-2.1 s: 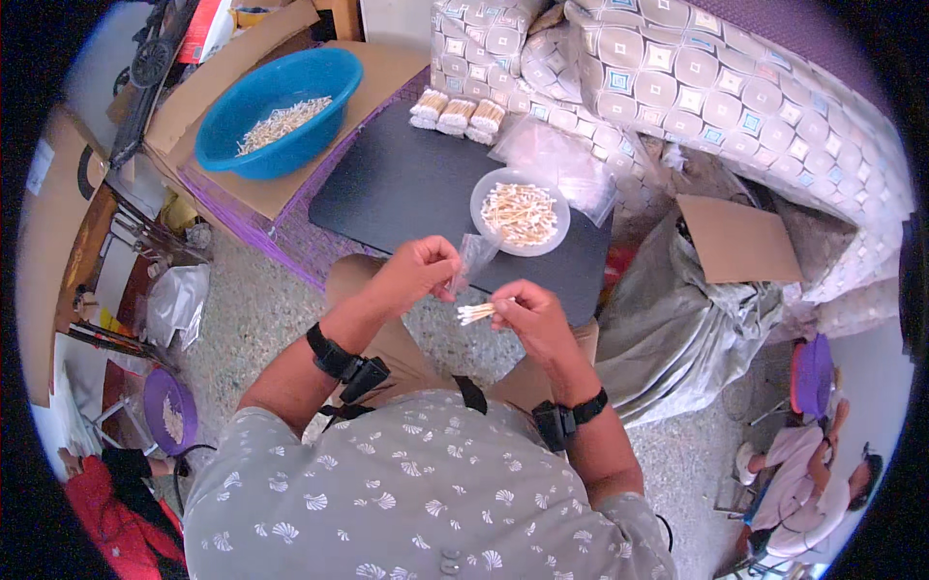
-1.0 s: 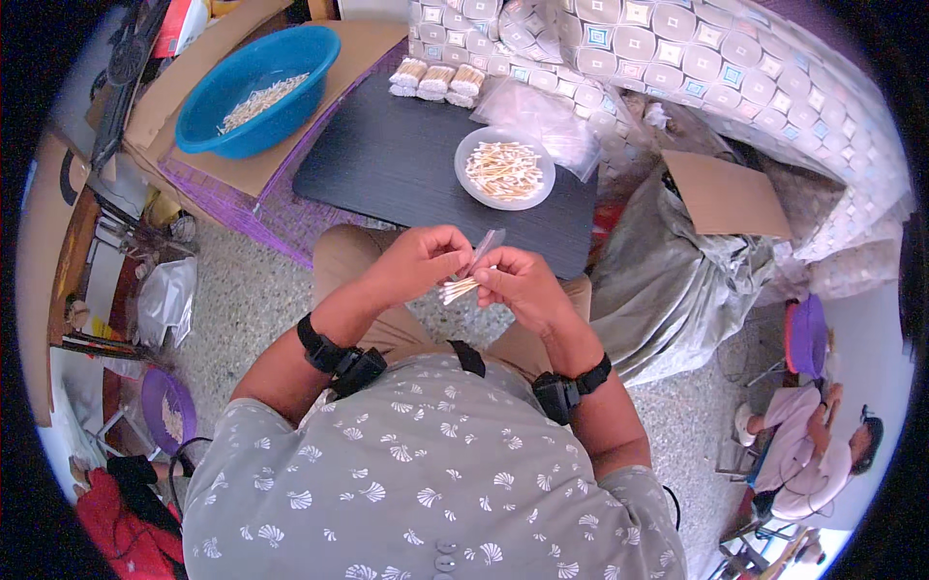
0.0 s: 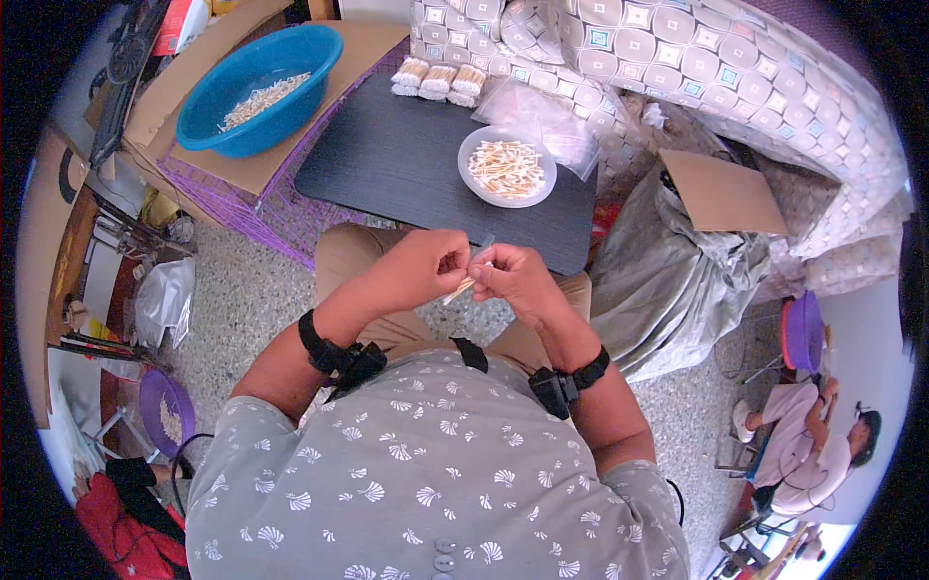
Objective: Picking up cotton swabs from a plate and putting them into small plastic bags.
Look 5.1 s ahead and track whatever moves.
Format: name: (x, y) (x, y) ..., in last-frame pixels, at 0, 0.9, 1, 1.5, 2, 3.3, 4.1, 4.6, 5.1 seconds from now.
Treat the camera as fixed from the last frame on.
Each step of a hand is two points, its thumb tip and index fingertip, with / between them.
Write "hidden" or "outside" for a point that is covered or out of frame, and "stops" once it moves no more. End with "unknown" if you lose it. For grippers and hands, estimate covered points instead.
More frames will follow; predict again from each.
small clear plastic bag: (480, 252) (475, 275) (476, 274) (480, 284) (462, 270) (463, 246) (403, 156) (418, 142) (417, 144)
small bunch of cotton swabs: (460, 290) (471, 301) (472, 300) (487, 290) (500, 256) (478, 234) (395, 164) (405, 150) (410, 153)
left hand: (461, 271)/(455, 266) (458, 276)/(482, 271) (458, 276)/(482, 272) (447, 292)/(455, 287) (455, 266)/(458, 259) (458, 235)/(465, 227) (401, 144)/(402, 141) (439, 110)/(441, 110) unknown
right hand: (472, 269)/(472, 271) (486, 277)/(482, 281) (485, 278)/(481, 282) (498, 273)/(495, 278) (515, 247)/(513, 250) (487, 251)/(492, 223) (560, 223)/(564, 208) (545, 214)/(555, 194) (545, 223)/(556, 205)

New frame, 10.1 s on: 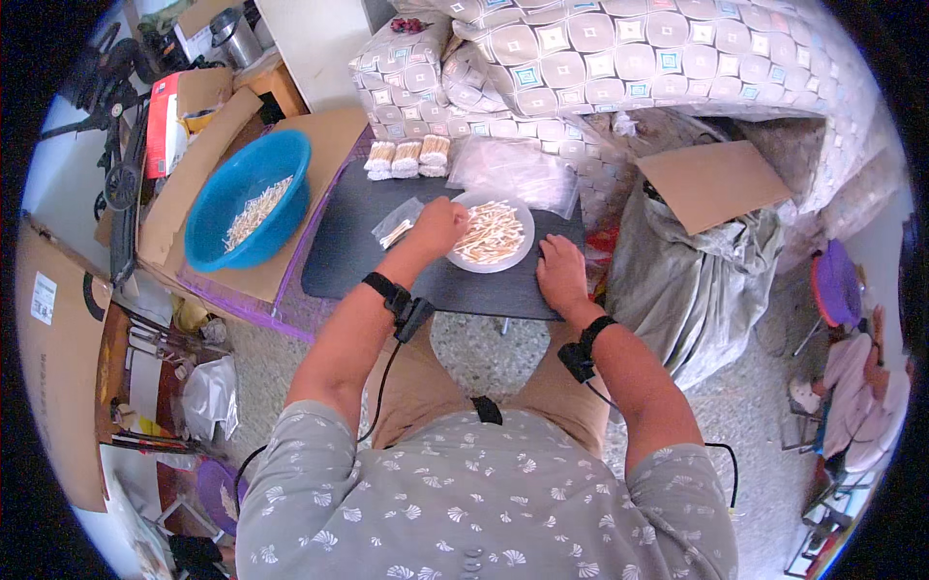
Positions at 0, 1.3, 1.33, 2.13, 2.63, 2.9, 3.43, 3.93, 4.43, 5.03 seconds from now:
single cotton swab: hidden (502, 266) (502, 267) (519, 278) (502, 298) (503, 295) (468, 281) (431, 253) (446, 257) hidden
left hand: (464, 226)/(463, 218) (500, 258)/(509, 261) (499, 259)/(509, 262) (510, 294)/(510, 295) (496, 278)/(511, 281) (497, 283)/(511, 285) (462, 267)/(471, 269) (436, 250)/(435, 247) (446, 256)/(444, 254) (447, 257)/(446, 254)
right hand: (541, 262)/(544, 242) (510, 282)/(497, 284) (509, 283)/(498, 286) (518, 285)/(522, 285) (499, 303)/(504, 306) (498, 303)/(510, 307) (500, 306)/(509, 304) (493, 272)/(488, 265) (497, 239)/(488, 230) (470, 247)/(463, 238)

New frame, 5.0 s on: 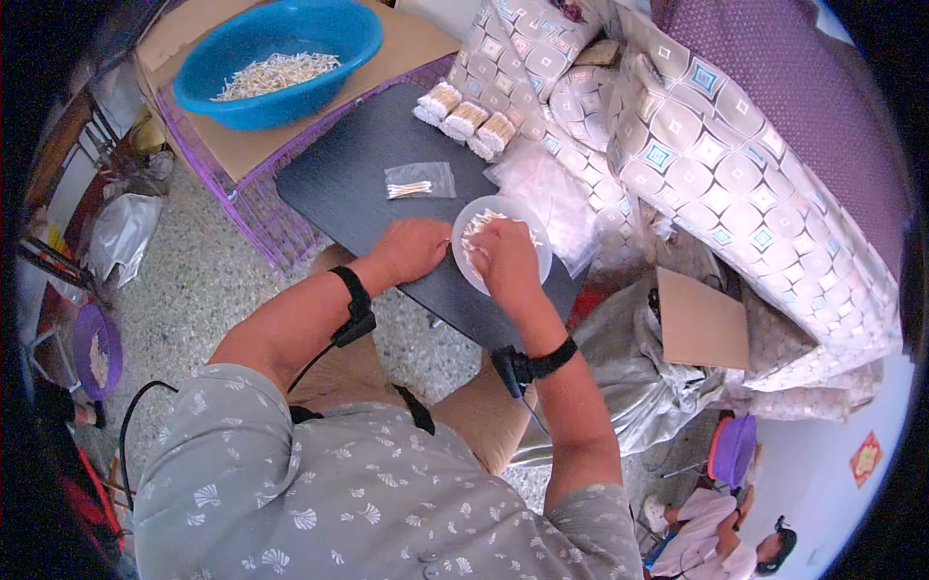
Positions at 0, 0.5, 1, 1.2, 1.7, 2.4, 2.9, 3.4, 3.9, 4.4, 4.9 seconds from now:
single cotton swab: hidden hidden hidden hidden hidden (475, 269) (466, 303) (462, 308) (462, 314) (466, 316) (468, 308)
single cotton swab: hidden hidden (520, 250) (517, 250) (533, 254) (513, 304) (491, 326) (504, 331) (495, 334) (479, 337) (477, 324)
left hand: (445, 243)/(444, 239) (447, 242)/(448, 237) (446, 240)/(448, 236) (448, 241)/(449, 237) (446, 236)/(444, 237) (491, 289)/(501, 284) (485, 321)/(494, 316) (477, 325)/(482, 323) (482, 334)/(483, 331) (483, 331)/(489, 334) (482, 322)/(482, 331)
right hand: (478, 254)/(478, 240) (525, 254)/(526, 245) (520, 258)/(525, 243) (519, 260)/(523, 245) (544, 263)/(547, 258) (527, 327)/(524, 322) (498, 343)/(489, 341) (507, 340)/(513, 338) (491, 343)/(491, 340) (470, 348)/(478, 347) (473, 343)/(483, 335)

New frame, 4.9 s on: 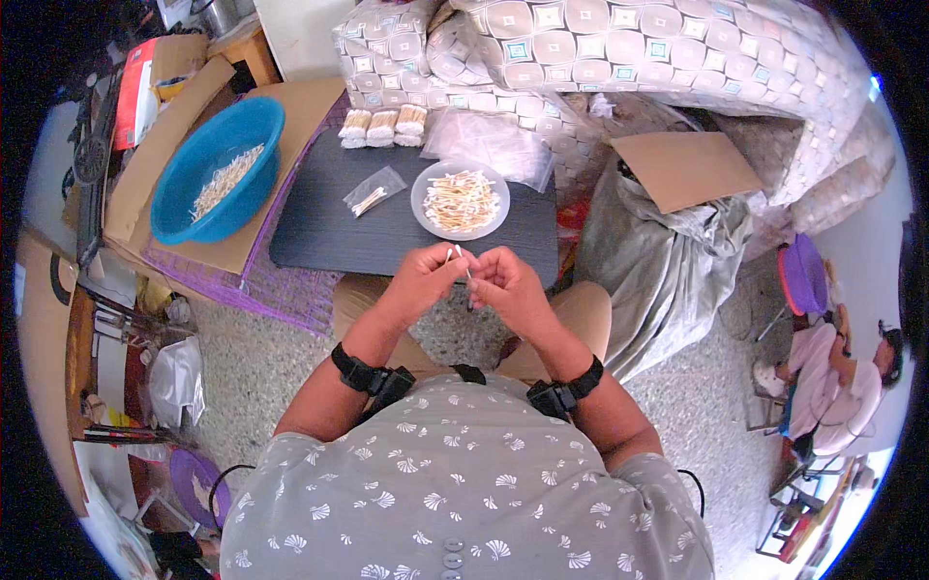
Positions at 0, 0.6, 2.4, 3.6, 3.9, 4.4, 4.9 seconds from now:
single cotton swab: (449, 257) (410, 245) hidden hidden hidden hidden hidden
single cotton swab: (464, 265) (414, 245) hidden hidden hidden hidden hidden
single cotton swab: hidden hidden hidden hidden (476, 196) (491, 203) (499, 208)
left hand: (465, 261)/(472, 269) (414, 230)/(430, 233) (406, 232)/(409, 229) stops
right hand: (471, 283)/(477, 272) (472, 279)/(472, 270) (474, 219)/(474, 201) (474, 207)/(475, 202) (484, 200)/(482, 193) (503, 209)/(502, 200) (508, 214)/(507, 206)

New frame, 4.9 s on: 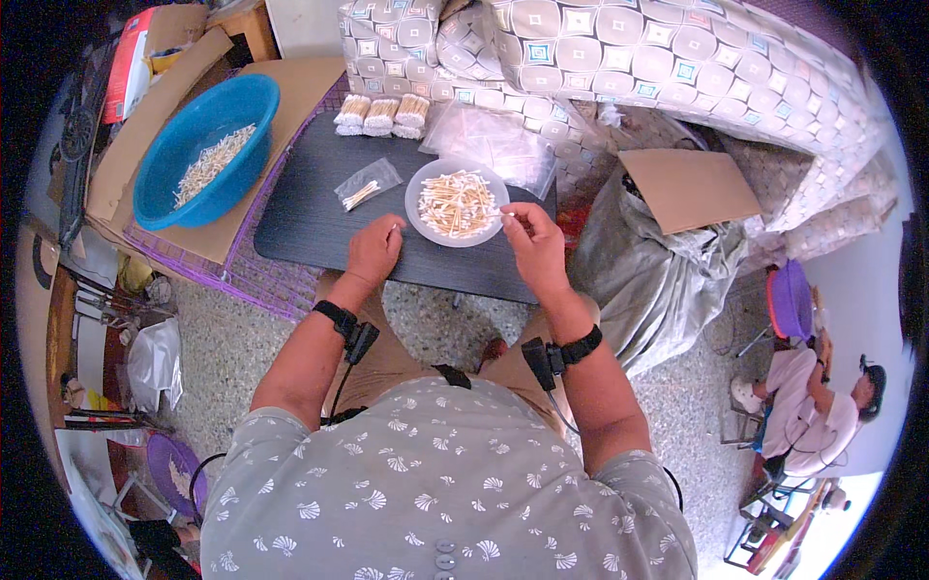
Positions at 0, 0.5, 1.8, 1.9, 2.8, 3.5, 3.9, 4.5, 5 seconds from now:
single cotton swab: (498, 215) (497, 219) (489, 238) (491, 238) (497, 246) (484, 257) (479, 256) (494, 259) (483, 294)
left hand: (397, 229)/(399, 225) (396, 229)/(399, 224) (397, 229)/(399, 226) (397, 228)/(399, 225) (376, 208)/(382, 204) (481, 236)/(487, 236) (468, 233)/(469, 236) (485, 283)/(482, 283) (475, 268)/(486, 273)
right hand: (507, 222)/(506, 213) (504, 225)/(504, 218) (491, 238)/(488, 234) (493, 236)/(492, 234) (508, 219)/(501, 230) (479, 248)/(484, 253) (477, 259)/(479, 261) (494, 264)/(497, 265) (484, 300)/(484, 302)

